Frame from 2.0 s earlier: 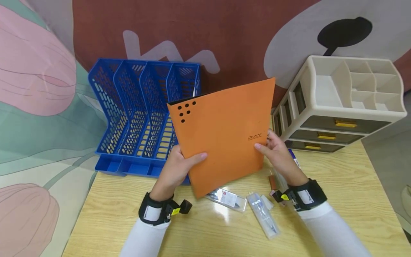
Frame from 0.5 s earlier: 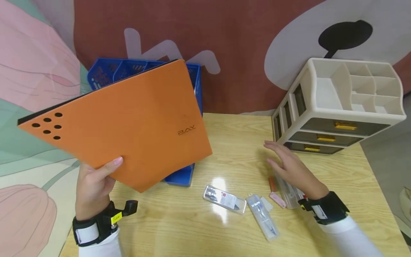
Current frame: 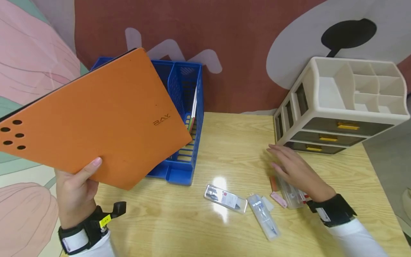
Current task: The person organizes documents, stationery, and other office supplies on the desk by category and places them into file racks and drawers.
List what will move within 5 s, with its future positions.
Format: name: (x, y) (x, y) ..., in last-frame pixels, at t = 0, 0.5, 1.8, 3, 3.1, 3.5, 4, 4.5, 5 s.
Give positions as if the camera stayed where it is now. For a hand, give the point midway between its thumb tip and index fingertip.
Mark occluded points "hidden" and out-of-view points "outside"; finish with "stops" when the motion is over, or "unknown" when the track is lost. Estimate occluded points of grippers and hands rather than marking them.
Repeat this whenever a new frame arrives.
orange folder: (100, 121) (89, 121) (103, 101) (126, 84) (129, 83) (142, 94) (147, 100) (151, 103) (154, 103)
left hand: (93, 146) (84, 146) (104, 127) (130, 110) (132, 109) (144, 116) (152, 123) (157, 128) (161, 129)
right hand: (272, 158) (275, 159) (296, 169) (306, 167) (307, 167) (307, 168) (309, 169) (310, 171) (309, 173)

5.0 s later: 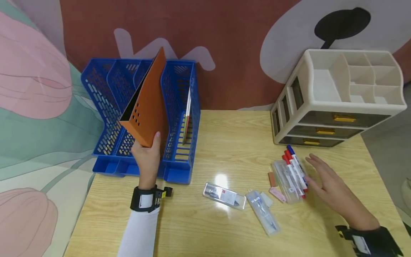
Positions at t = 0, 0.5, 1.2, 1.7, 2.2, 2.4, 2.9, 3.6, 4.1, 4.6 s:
blue-capped marker: (298, 164) (298, 164) (298, 164) (296, 160) (291, 157) (287, 156) (278, 156) (274, 155) (269, 151) (264, 147)
red-capped marker: (296, 171) (296, 171) (296, 171) (294, 167) (288, 160) (283, 159) (274, 158) (269, 157) (265, 152) (260, 147)
red-capped marker: (293, 176) (293, 176) (293, 176) (292, 172) (285, 162) (280, 161) (271, 160) (267, 159) (262, 155) (258, 151)
translucent pen case: (286, 181) (286, 181) (286, 181) (285, 181) (281, 176) (278, 176) (269, 173) (264, 171) (259, 166) (254, 162)
clear compass case with label: (225, 196) (225, 196) (225, 196) (225, 196) (225, 196) (225, 196) (214, 191) (214, 190) (211, 187) (207, 179)
frosted compass case: (263, 213) (263, 213) (263, 213) (263, 213) (263, 213) (263, 213) (263, 213) (263, 214) (257, 208) (245, 196)
brown eraser: (272, 179) (272, 179) (272, 179) (272, 179) (271, 179) (268, 179) (262, 179) (259, 179) (255, 174) (251, 170)
pink eraser: (277, 195) (277, 195) (277, 195) (277, 195) (277, 195) (276, 194) (271, 194) (270, 193) stops
left hand: (155, 129) (152, 129) (145, 132) (147, 165) (219, 176) (234, 183) (254, 202) (254, 202) (250, 197) (245, 187)
right hand: (307, 168) (300, 170) (299, 170) (292, 173) (282, 176) (278, 176) (271, 174) (267, 173) unknown

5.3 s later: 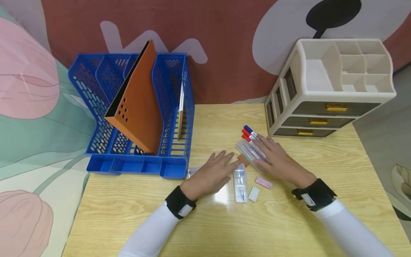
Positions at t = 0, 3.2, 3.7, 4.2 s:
translucent drawer with gold handle: (336, 109) hidden hidden (345, 130)
red-capped marker: (250, 143) (258, 150) stops
clear compass case with label: (195, 173) (218, 171) stops
left hand: (238, 169) (216, 173) stops

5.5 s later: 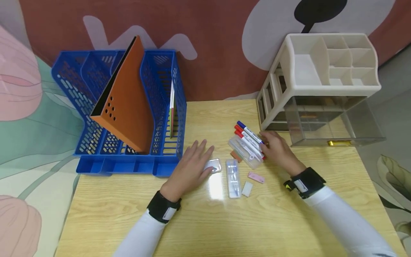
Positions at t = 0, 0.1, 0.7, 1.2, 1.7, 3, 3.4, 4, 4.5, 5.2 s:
blue-capped marker: (251, 133) (251, 133) (250, 133) (243, 138) (245, 142) (247, 145) (256, 148) (298, 149) (337, 124) (326, 113)
right hand: (263, 138) (262, 138) (261, 140) (256, 142) (252, 144) (248, 145) (258, 146) (300, 147) (339, 123) (331, 113)

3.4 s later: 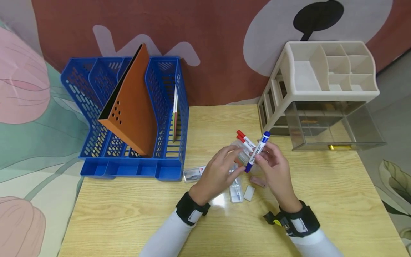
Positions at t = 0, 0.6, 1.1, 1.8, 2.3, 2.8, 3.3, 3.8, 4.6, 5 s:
blue-capped marker: (258, 151) (297, 151) (335, 127) (325, 117) (316, 121) (306, 123) (300, 123) stops
left hand: (245, 159) (227, 157) (218, 164) (210, 172) (209, 176) (209, 176) (209, 174) (209, 170) (216, 161) (219, 157)
right hand: (259, 149) (300, 150) (338, 126) (330, 118) (316, 117) (307, 118) (303, 117) (310, 118) (275, 154) (259, 158)

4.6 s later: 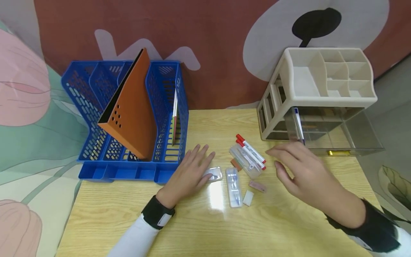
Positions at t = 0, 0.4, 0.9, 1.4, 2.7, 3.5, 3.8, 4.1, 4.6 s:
red-capped marker: (251, 148) (251, 148) (249, 147) (249, 147) (242, 154) (248, 152) (246, 155) (246, 155) (251, 161)
left hand: (215, 165) (218, 161) (225, 159) (229, 160) (236, 152) (236, 159) (240, 162) (242, 163) (237, 162)
right hand: (274, 158) (258, 163) (255, 156) (258, 152) (252, 158) (255, 150) (249, 157) (246, 159) (252, 160)

